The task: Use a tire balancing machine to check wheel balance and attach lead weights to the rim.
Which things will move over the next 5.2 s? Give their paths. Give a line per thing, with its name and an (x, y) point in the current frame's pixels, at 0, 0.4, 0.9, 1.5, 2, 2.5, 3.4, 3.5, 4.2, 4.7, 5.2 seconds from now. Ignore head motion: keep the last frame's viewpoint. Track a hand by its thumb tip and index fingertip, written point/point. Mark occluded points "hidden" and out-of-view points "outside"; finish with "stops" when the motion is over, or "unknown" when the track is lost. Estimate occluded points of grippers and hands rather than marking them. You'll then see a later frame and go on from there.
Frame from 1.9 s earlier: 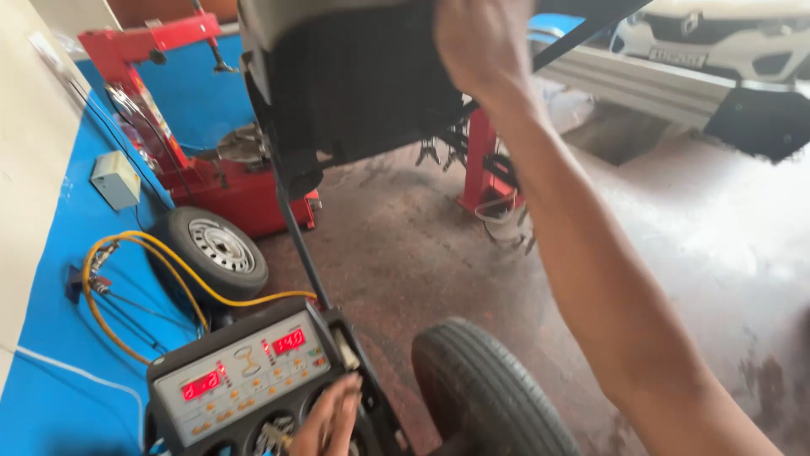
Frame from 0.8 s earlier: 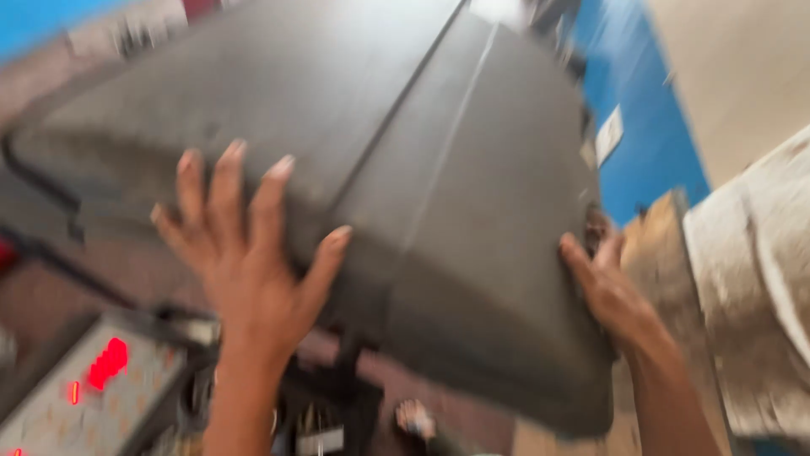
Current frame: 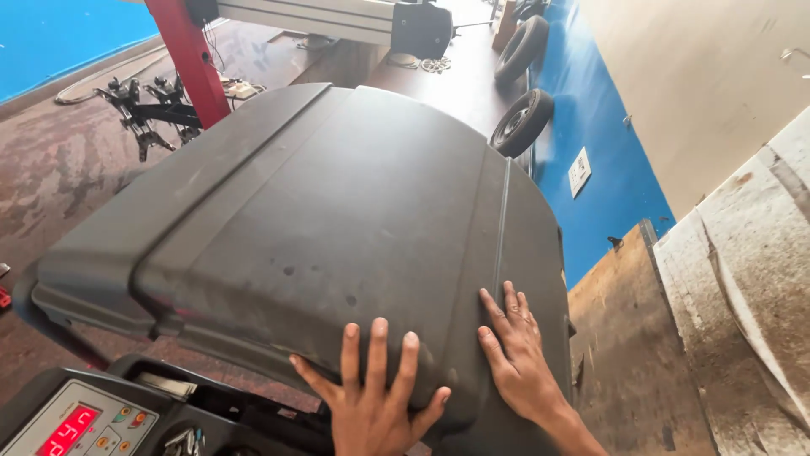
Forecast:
left hand: (446, 387)/(412, 336) (443, 379)/(404, 332) (441, 378)/(405, 333) (442, 377)/(409, 333) (436, 377)/(408, 332) (442, 383)/(416, 337) (450, 363)/(411, 318) (454, 362)/(410, 322) (454, 358)/(420, 319) (449, 360)/(426, 324) (449, 359)/(428, 324)
right hand: (485, 333)/(486, 293) (487, 331)/(485, 293) (487, 332)/(486, 295) (491, 335)/(490, 298) (483, 349)/(481, 302) (489, 354)/(486, 308) (484, 373)/(481, 317) (488, 377)/(483, 321) (484, 380)/(477, 323) (483, 378)/(474, 327) (483, 378)/(475, 332)

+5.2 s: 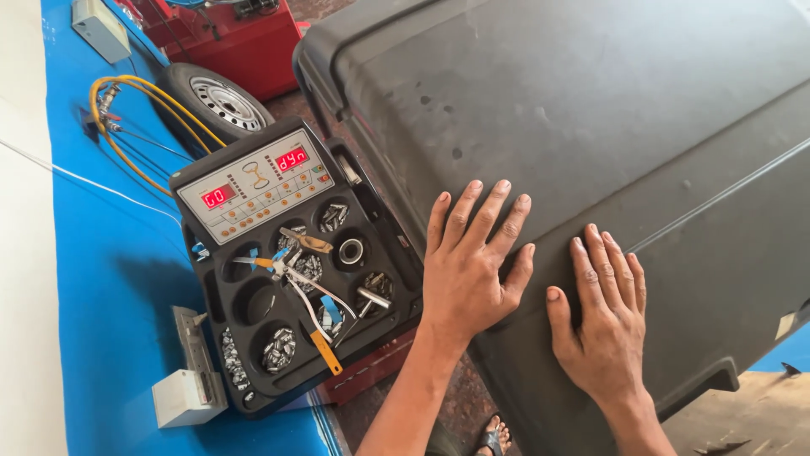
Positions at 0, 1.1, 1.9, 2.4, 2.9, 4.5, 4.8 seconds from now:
dark grey plastic wheel guard hood: (570, 146) (570, 146) (544, 115) (512, 49) outside hidden hidden
car wheel with black tire and dark steel rim: hidden hidden hidden hidden (507, 34) (525, 202) (525, 205)
left hand: (526, 244)/(525, 197) (525, 244)/(523, 197) (466, 312)/(471, 318) (388, 196)/(426, 219) (496, 45)/outside (555, 202)/(506, 193) (527, 176)/(482, 170)
right hand: (556, 288)/(579, 242) (558, 292)/(579, 241) (566, 276)/(576, 232) (643, 234)/(668, 172) outside outside (505, 126)/(493, 96)

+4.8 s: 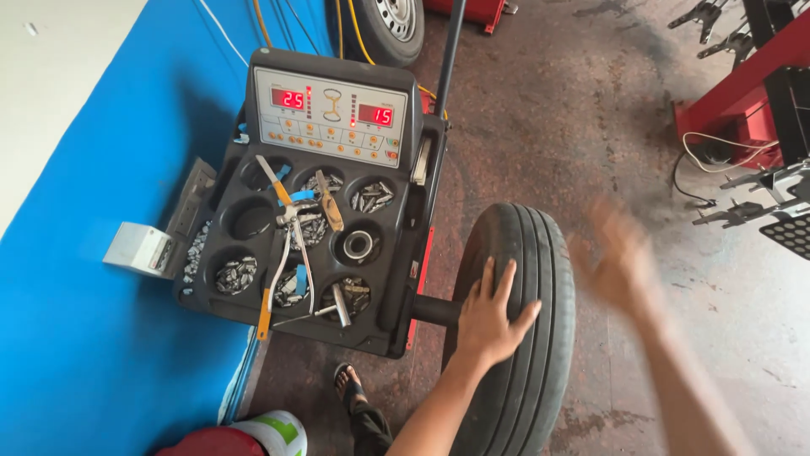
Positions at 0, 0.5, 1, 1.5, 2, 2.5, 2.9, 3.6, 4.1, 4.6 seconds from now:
car wheel with black tire and dark steel rim: (509, 329) (507, 332) (504, 329) (508, 327) (510, 328) (506, 324) (507, 327) (505, 304) stops
left hand: (538, 307)/(509, 257) (529, 320)/(489, 279) (520, 293)/(485, 263) (523, 311)/(478, 284) (529, 324)/(496, 282) (528, 318)/(508, 276) (529, 305)/(503, 263) (391, 348)/(383, 329) (307, 288)/(307, 278) (298, 306)/(304, 288)
right hand: (572, 241)/(591, 203) (544, 297)/(559, 271) (535, 328)/(554, 298) (545, 319)/(558, 291) (547, 306)/(558, 278) (547, 279)/(557, 254) (550, 264)/(558, 241) (395, 282)/(399, 260) (311, 273)/(334, 254) (323, 278)/(328, 261)

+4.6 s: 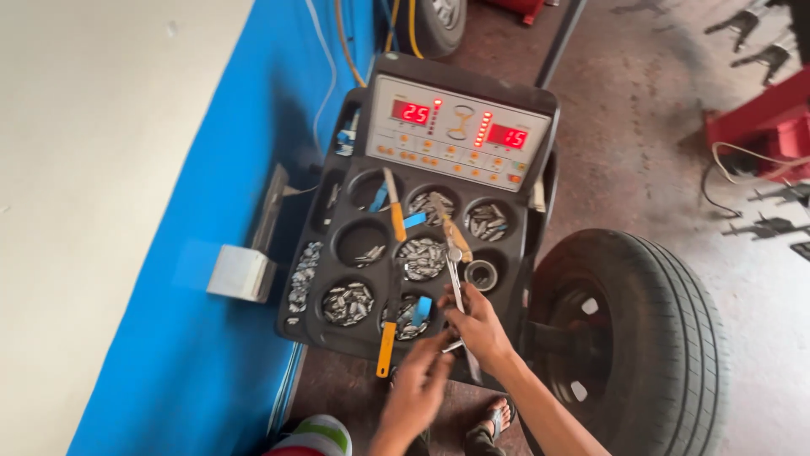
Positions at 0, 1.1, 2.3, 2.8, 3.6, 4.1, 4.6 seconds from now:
steel wheel weight hammer pliers: (461, 298) (517, 375) (727, 439) (692, 413) (641, 371) (635, 353) (661, 363)
small silver lead wheel weight: hidden hidden (682, 323) (637, 320) (598, 320) (604, 317) (596, 325)
left hand: (444, 353)/(441, 329) (407, 251)/(403, 245) (678, 326)/(677, 321) (640, 319)/(634, 316) (602, 308)/(597, 315) (606, 307)/(606, 303) (602, 323)/(591, 324)
right hand: (447, 313)/(445, 291) (504, 403)/(503, 377) outside/(689, 438) (678, 442)/(678, 421) (656, 395)/(630, 372) (652, 382)/(631, 358) (659, 393)/(652, 385)

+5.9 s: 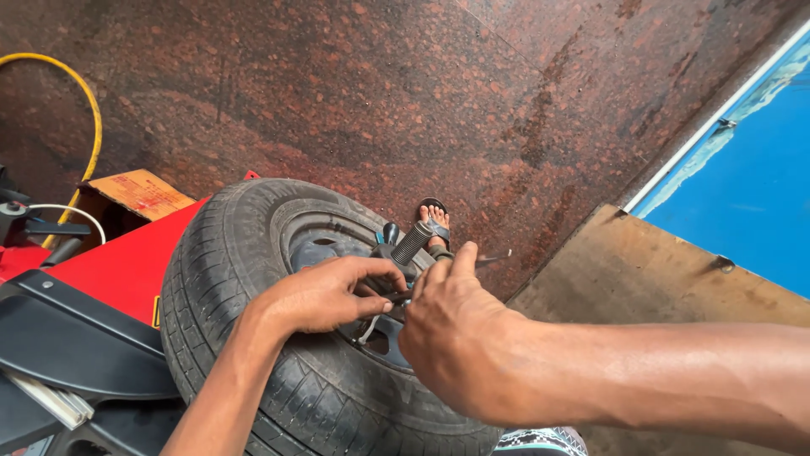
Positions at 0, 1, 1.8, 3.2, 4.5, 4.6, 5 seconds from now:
steel wheel weight hammer pliers: (424, 289) (454, 257) (476, 355) (487, 324) (501, 280) (523, 293) (505, 333)
small silver lead wheel weight: (395, 301) (387, 278) (440, 370) (486, 377) outside (540, 416) (492, 372)
left hand: (390, 310)/(403, 294) (381, 283)/(388, 265) (428, 377)/(430, 358) (482, 391)/(485, 371) outside/(565, 441) (527, 424)/(526, 410) (483, 383)/(485, 373)
right hand: (455, 368)/(451, 328) (552, 285)/(504, 271) (470, 441)/(500, 417) (469, 405)/(467, 381) (500, 371)/(494, 355) (507, 379)/(493, 353) (492, 422)/(479, 359)

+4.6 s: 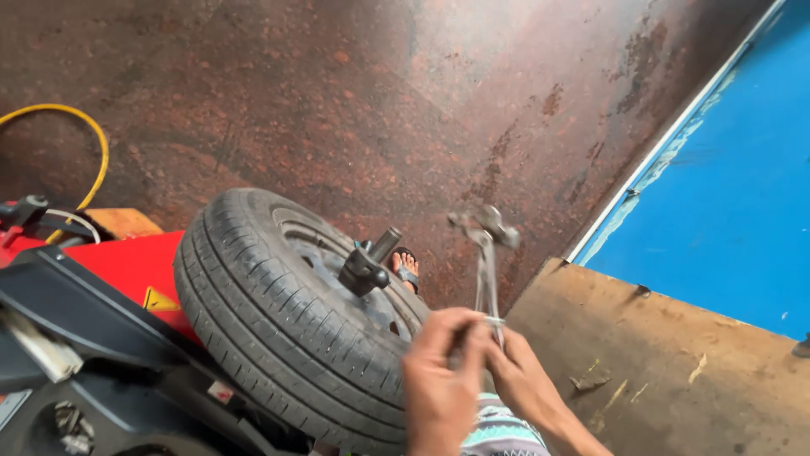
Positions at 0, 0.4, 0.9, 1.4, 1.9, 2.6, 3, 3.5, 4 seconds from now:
steel wheel weight hammer pliers: (487, 272) (467, 282) (451, 283) (454, 291) (452, 286) (466, 282) (459, 275) (444, 277) (402, 311)
small silver lead wheel weight: (492, 323) (454, 296) (444, 297) (446, 304) (446, 304) hidden hidden (336, 317) (334, 320)
left hand: (482, 330)/(482, 321) (447, 303)/(450, 300) (439, 304)/(440, 296) (443, 314)/(443, 297) (441, 312)/(442, 300) (443, 296)/(440, 288) (352, 312)/(361, 297) (331, 313)/(332, 311) (329, 312)/(337, 308)
right hand: (479, 345)/(467, 329) (460, 353)/(450, 310) (448, 354)/(437, 326) (438, 357)/(435, 331) (435, 347)/(435, 335) (472, 339)/(460, 311) (466, 328)/(459, 299) (460, 333)/(453, 286) (419, 342)/(413, 301)

